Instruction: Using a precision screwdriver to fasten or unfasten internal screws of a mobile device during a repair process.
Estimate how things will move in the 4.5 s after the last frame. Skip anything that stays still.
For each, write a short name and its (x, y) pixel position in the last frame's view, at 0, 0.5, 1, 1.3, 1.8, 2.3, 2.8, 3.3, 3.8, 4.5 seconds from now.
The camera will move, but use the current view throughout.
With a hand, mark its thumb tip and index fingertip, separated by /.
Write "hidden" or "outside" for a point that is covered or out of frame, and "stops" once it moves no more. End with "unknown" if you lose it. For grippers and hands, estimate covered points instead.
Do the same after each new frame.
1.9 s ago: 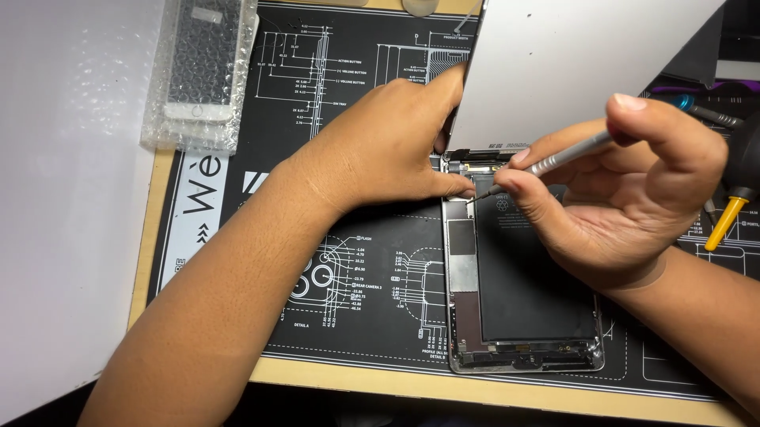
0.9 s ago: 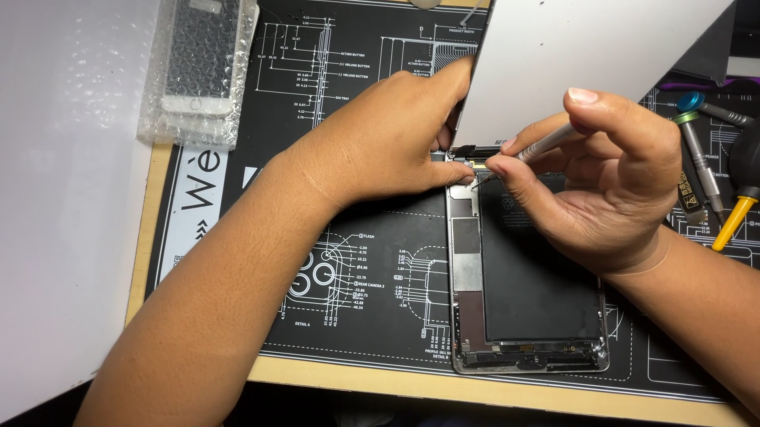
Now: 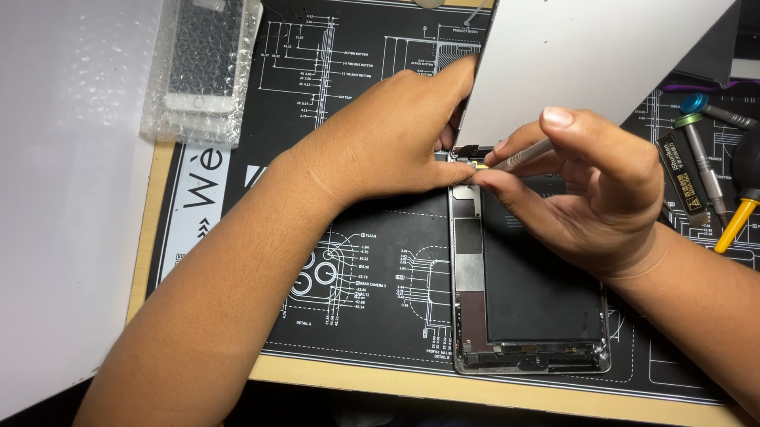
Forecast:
red-capped precision screwdriver: (522, 157) (508, 165) (506, 165) (505, 167) (510, 163) (507, 164) (515, 173) (521, 185) (508, 195) (505, 213)
silver-backed tablet display panel: (581, 57) (583, 55) (584, 55) (583, 54) (586, 54) (586, 52) (585, 52) (586, 49) (586, 52) (605, 18)
right hand: (488, 178)/(560, 124) (498, 172)/(541, 131) (496, 168)/(538, 138) (503, 170)/(539, 141) (486, 176)/(541, 140) (497, 169)/(535, 140) (504, 184)/(554, 155) (510, 195)/(557, 149) (509, 203)/(529, 170) (504, 223)/(528, 195)

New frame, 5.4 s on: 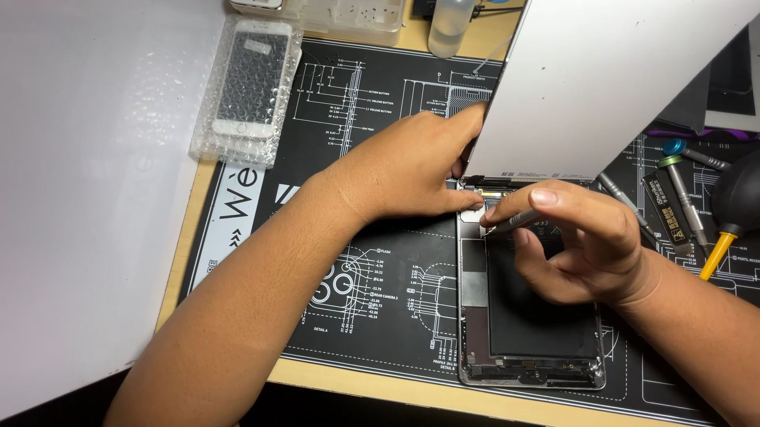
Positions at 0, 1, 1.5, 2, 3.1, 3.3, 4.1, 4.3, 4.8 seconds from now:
red-capped precision screwdriver: (515, 221) (530, 217) (507, 225) (498, 252) (518, 256) (533, 246) (393, 421) (368, 412) (444, 366)
silver-backed tablet display panel: (590, 77) (583, 95) (579, 99) (566, 119) (568, 116) (566, 115) (412, 137) (358, 152) (359, 153)
left hand: (477, 205)/(481, 147) (486, 172)/(482, 147) (485, 154)/(475, 153) (485, 156)/(472, 151) (485, 157)/(476, 149) (485, 158)/(478, 150) (369, 212)/(372, 198) (333, 236)/(334, 222) (342, 229)/(341, 221)
right hand: (520, 233)/(541, 197) (501, 230)/(537, 177) (480, 230)/(486, 216) (468, 248)/(465, 237) (492, 251)/(465, 237) (503, 245)/(475, 226) (410, 406)/(363, 373) outside (392, 407)/(392, 385)

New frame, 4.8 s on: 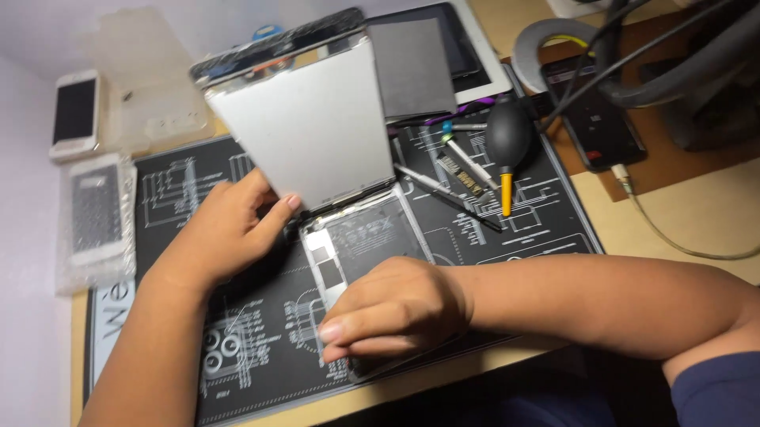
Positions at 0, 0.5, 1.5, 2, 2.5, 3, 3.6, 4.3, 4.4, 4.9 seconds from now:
red-capped precision screwdriver: (381, 310) (444, 271) (434, 298) (432, 304) (431, 313) (432, 313) (431, 286) (467, 190) (455, 191) (442, 227)
silver-backed tablet display panel: (309, 125) (493, 67) (497, 72) (498, 74) (502, 63) (502, 63) (501, 70) (504, 64) stops
left hand: (297, 200)/(298, 194) (422, 122)/(417, 114) (427, 116)/(418, 109) (426, 116)/(424, 105) (428, 116)/(412, 108) (428, 116)/(417, 109) (430, 117)/(422, 109) (429, 117)/(421, 109) stops
right hand: (339, 354)/(329, 328) (427, 289)/(457, 251) (430, 313)/(445, 292) (433, 315)/(435, 299) (437, 333)/(418, 300) (443, 334)/(426, 301) (436, 298)/(443, 271) (443, 207)/(445, 186) (435, 205)/(434, 187) (417, 231)/(407, 219)

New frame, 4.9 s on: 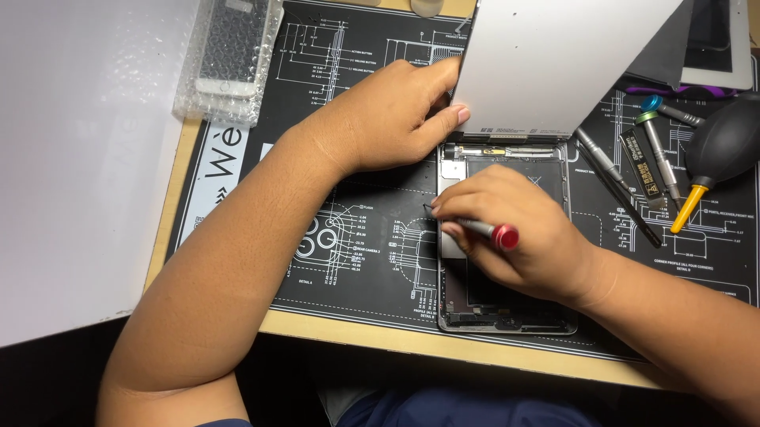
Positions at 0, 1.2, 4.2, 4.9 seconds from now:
red-capped precision screwdriver: (474, 225) (510, 210) (593, 131) (593, 131)
thin metal shield plate: (663, 52) (663, 52) (759, 33) (559, 242)
silver-backed tablet display panel: (546, 59) (547, 61) (558, 34) (557, 40)
right hand: (448, 228)/(437, 215) (470, 206)/(441, 189) outside (660, 147)/(671, 106)

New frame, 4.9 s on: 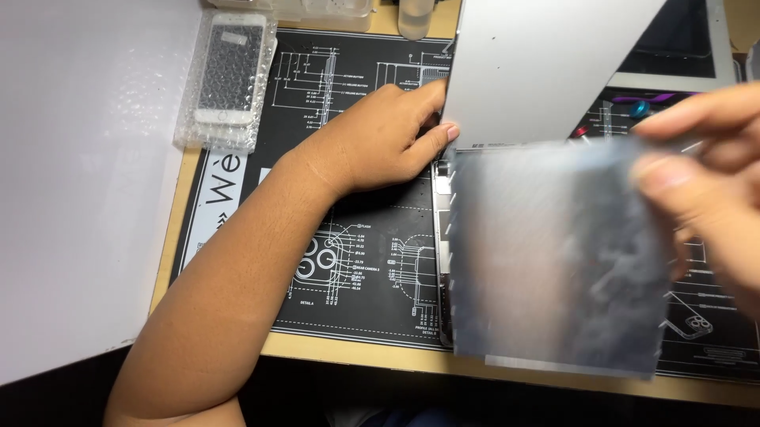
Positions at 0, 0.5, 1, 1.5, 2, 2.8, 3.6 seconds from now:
thin metal shield plate: (558, 255) (532, 239) (522, 235) (523, 243) (529, 256) (517, 244) (516, 243)
silver-backed tablet display panel: (540, 62) (521, 94) (520, 99) (520, 97) (525, 98) (517, 102) (519, 102)
right hand: (649, 161)/(656, 121) (589, 165)/(604, 161) (578, 167)/(589, 163) (577, 170)/(588, 170) (575, 178)/(588, 174) (562, 181)/(562, 169) (583, 184)/(593, 172)

